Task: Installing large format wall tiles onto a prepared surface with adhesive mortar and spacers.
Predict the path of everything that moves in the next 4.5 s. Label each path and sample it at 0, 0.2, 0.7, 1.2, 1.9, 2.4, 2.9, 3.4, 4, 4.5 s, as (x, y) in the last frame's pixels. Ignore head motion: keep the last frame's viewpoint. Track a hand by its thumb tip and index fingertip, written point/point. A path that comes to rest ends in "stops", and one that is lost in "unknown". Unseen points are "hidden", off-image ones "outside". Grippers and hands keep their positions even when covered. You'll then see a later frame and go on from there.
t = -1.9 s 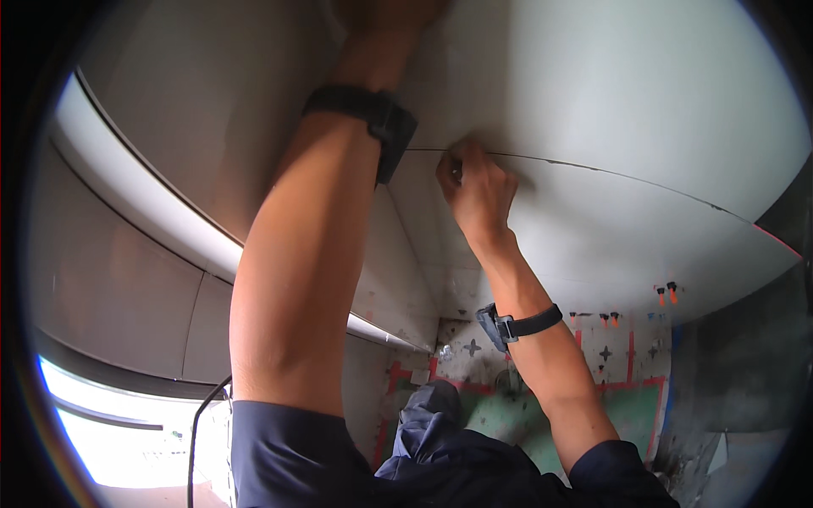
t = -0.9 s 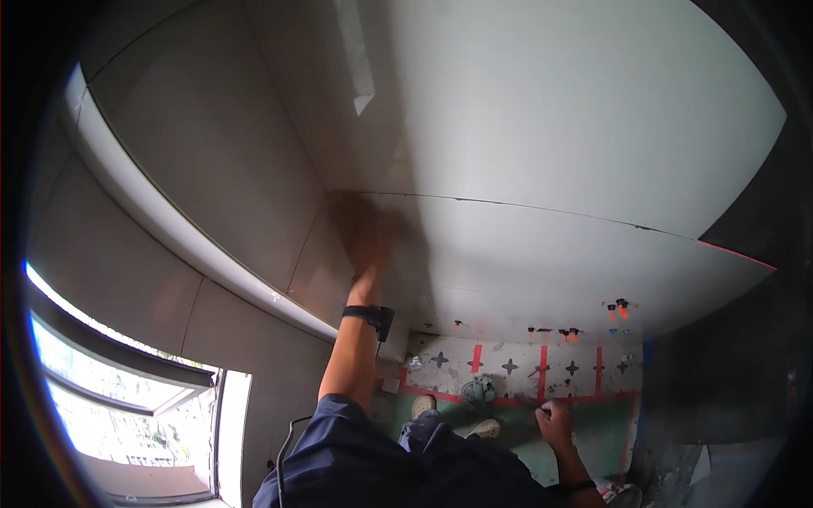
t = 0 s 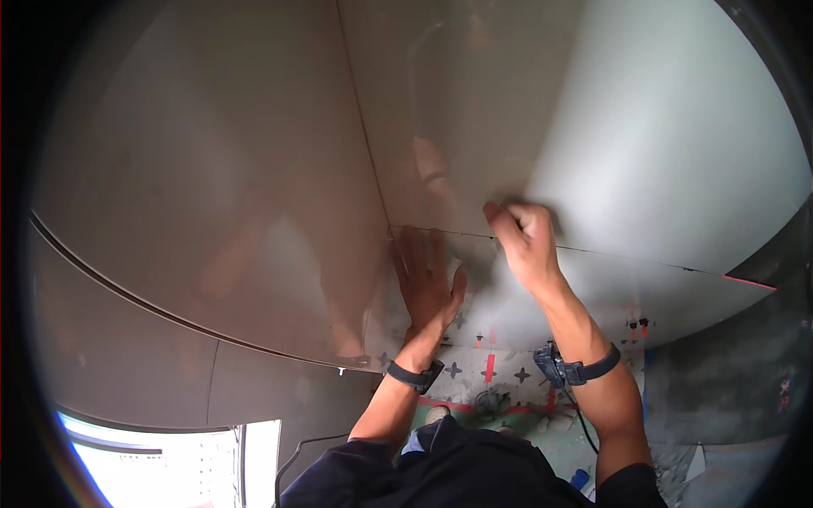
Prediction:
large white wall tile: (565, 114) (552, 117) (543, 99) (534, 100) (570, 115) (648, 140) (678, 135) (697, 131) (704, 135) (700, 124)
left hand: (458, 271)/(433, 230) (463, 270)/(437, 233) (459, 282)/(438, 234) (458, 277)/(434, 237) (444, 270)/(396, 248) (448, 234)/(383, 220) (538, 250)/(547, 205) (612, 252)/(613, 195) (625, 255)/(638, 205) (576, 250)/(621, 200)
right hand: (487, 212)/(504, 243) (422, 357)/(444, 345) (459, 264)/(479, 261) (446, 314)/(459, 306) (467, 332)/(496, 324) (639, 361)/(663, 356) (667, 288)/(678, 290) (692, 261)/(699, 266) (693, 256)/(701, 267) (694, 206)/(731, 184)

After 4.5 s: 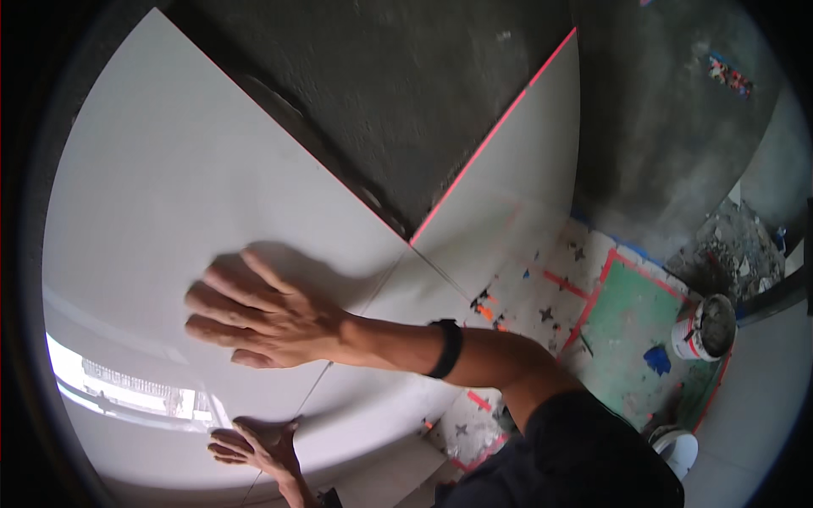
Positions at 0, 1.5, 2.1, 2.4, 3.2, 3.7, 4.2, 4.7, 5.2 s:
large white wall tile: (184, 248) (192, 281) (176, 347) (162, 385) (157, 417) (158, 429) (197, 351) (155, 369) (163, 375)
left hand: (295, 419)/(230, 421) (318, 412)/(247, 410) (284, 469)/(258, 475) (288, 465)/(260, 472) (289, 481)/(275, 477) (293, 484)/(269, 480) (269, 475)/(245, 477) (246, 476)/(224, 480) (283, 464)/(255, 472)
right hand: (234, 358)/(189, 325) (387, 311)/(397, 265) (381, 305)/(380, 269) (272, 476)/(237, 470) outside outside outside/(190, 502) (166, 428)/(127, 398) (176, 449)/(133, 428)

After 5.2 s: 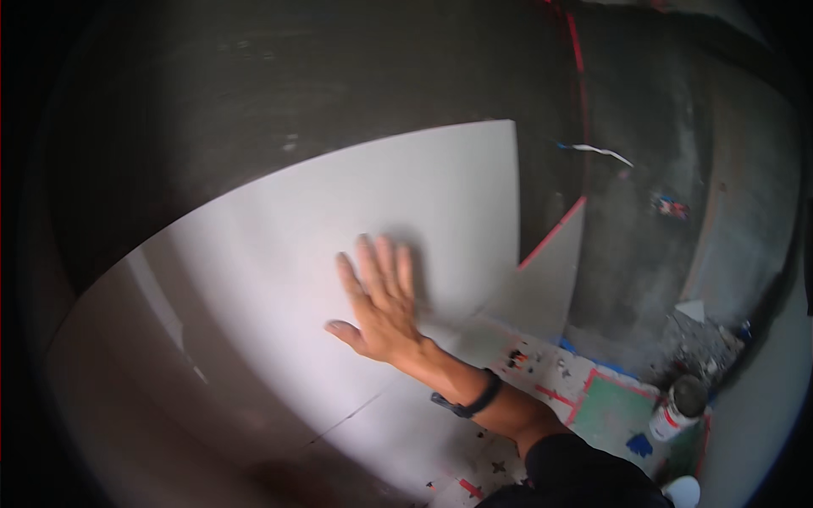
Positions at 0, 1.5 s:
large white wall tile: (318, 273) (314, 302)
left hand: (314, 458)/(272, 456) (404, 441)/(374, 425)
right hand: (327, 318)/(342, 250) (384, 302)/(361, 271)

